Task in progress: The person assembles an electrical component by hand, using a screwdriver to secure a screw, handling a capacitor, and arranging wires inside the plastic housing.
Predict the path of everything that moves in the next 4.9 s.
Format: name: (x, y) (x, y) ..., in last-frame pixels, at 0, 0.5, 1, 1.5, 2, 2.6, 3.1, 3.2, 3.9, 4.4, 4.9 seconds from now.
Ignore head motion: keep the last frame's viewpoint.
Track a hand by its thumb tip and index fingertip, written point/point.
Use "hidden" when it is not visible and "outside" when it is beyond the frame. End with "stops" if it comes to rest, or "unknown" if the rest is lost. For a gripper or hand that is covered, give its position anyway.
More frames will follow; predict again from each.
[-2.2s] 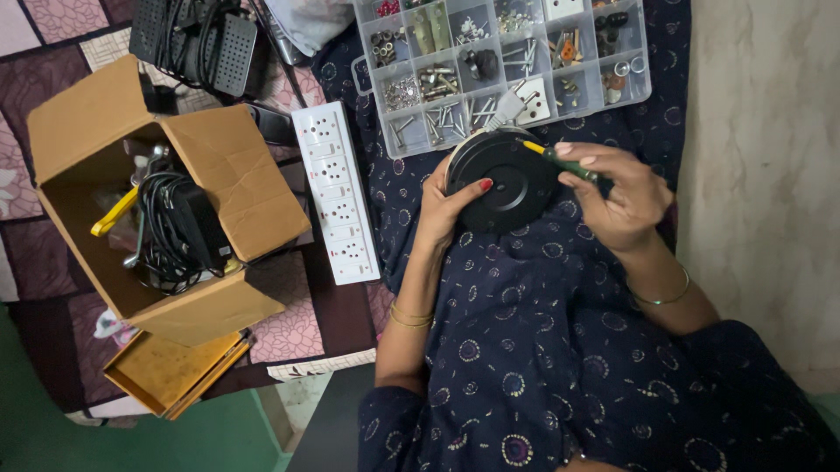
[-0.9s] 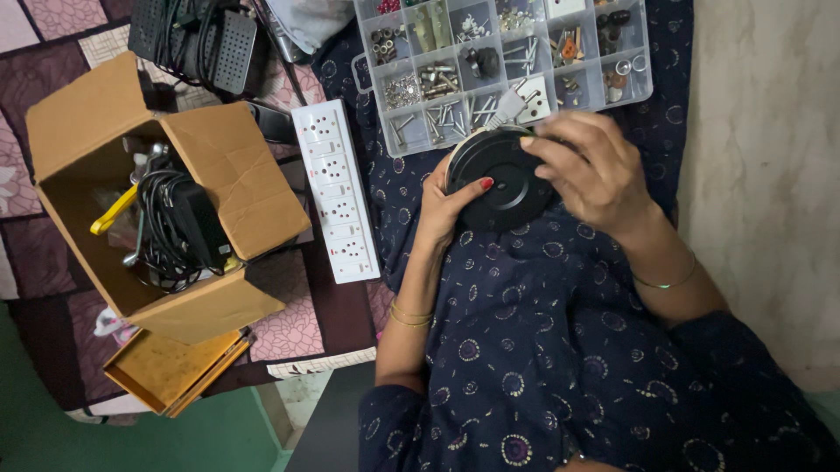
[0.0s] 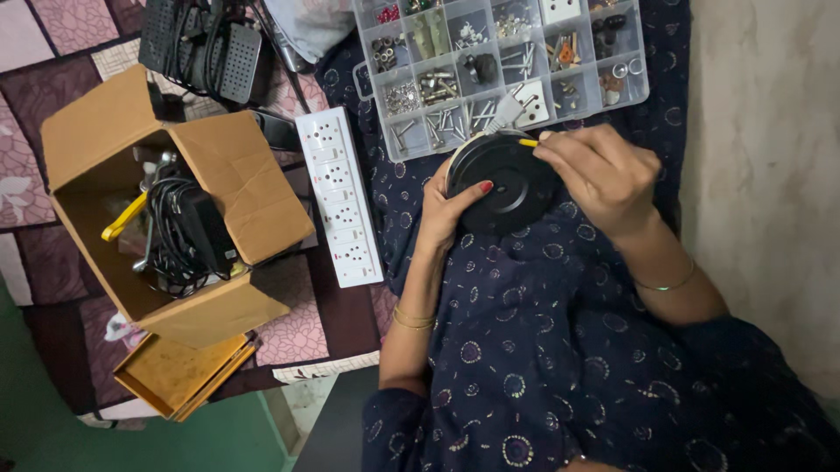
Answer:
round black extension cord reel: (501, 184) (503, 180) (502, 177) (494, 174) (485, 179) (494, 172) stops
left hand: (489, 189)/(480, 146) (491, 186)/(479, 145) (490, 177)/(482, 138) (487, 172)/(479, 136) stops
right hand: (534, 151)/(545, 131) (543, 158)/(572, 153) (541, 155)/(576, 154) (520, 141)/(548, 139) (508, 154)/(486, 129) (543, 165)/(532, 126) (529, 143)/(529, 119) (543, 153)/(540, 119) (538, 152)/(540, 124) (546, 160)/(543, 137) (536, 155)/(559, 146)

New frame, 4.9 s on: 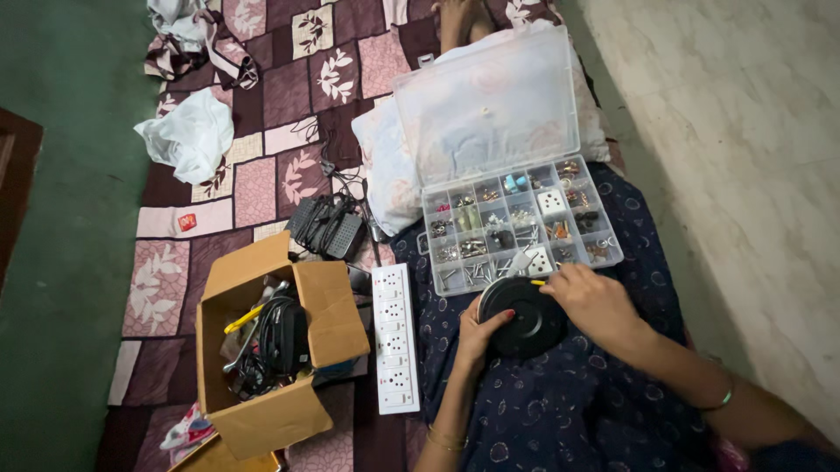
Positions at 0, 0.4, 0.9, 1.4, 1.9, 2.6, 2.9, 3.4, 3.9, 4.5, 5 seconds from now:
round black extension cord reel: (522, 316) (524, 317) (532, 323) (535, 331) (541, 331) (502, 328) (535, 312) (532, 316) (548, 331) (521, 361) (485, 335)
yellow and green screwdriver: (542, 283) (542, 284) (551, 290) (556, 296) (560, 302) (593, 318) (587, 308) (577, 294) (583, 299) (553, 304) (549, 288)
left hand: (511, 314)/(505, 290) (514, 315)/(507, 292) (523, 322)/(510, 300) (531, 334)/(519, 308) (539, 339)/(523, 316) (481, 348)/(483, 322) (505, 344)/(490, 300) (513, 332)/(490, 291) (509, 342)/(499, 310) (490, 367)/(491, 336) (460, 346)/(454, 328)
right hand: (544, 292)/(560, 287) (559, 297)/(566, 292) (558, 293)/(576, 299) (563, 303)/(565, 293) (567, 307)/(578, 312) (579, 327)/(569, 301) (554, 316)/(554, 287) (555, 307)/(551, 284) (566, 310)/(557, 290) (552, 305)/(543, 305) (541, 287)/(541, 279)

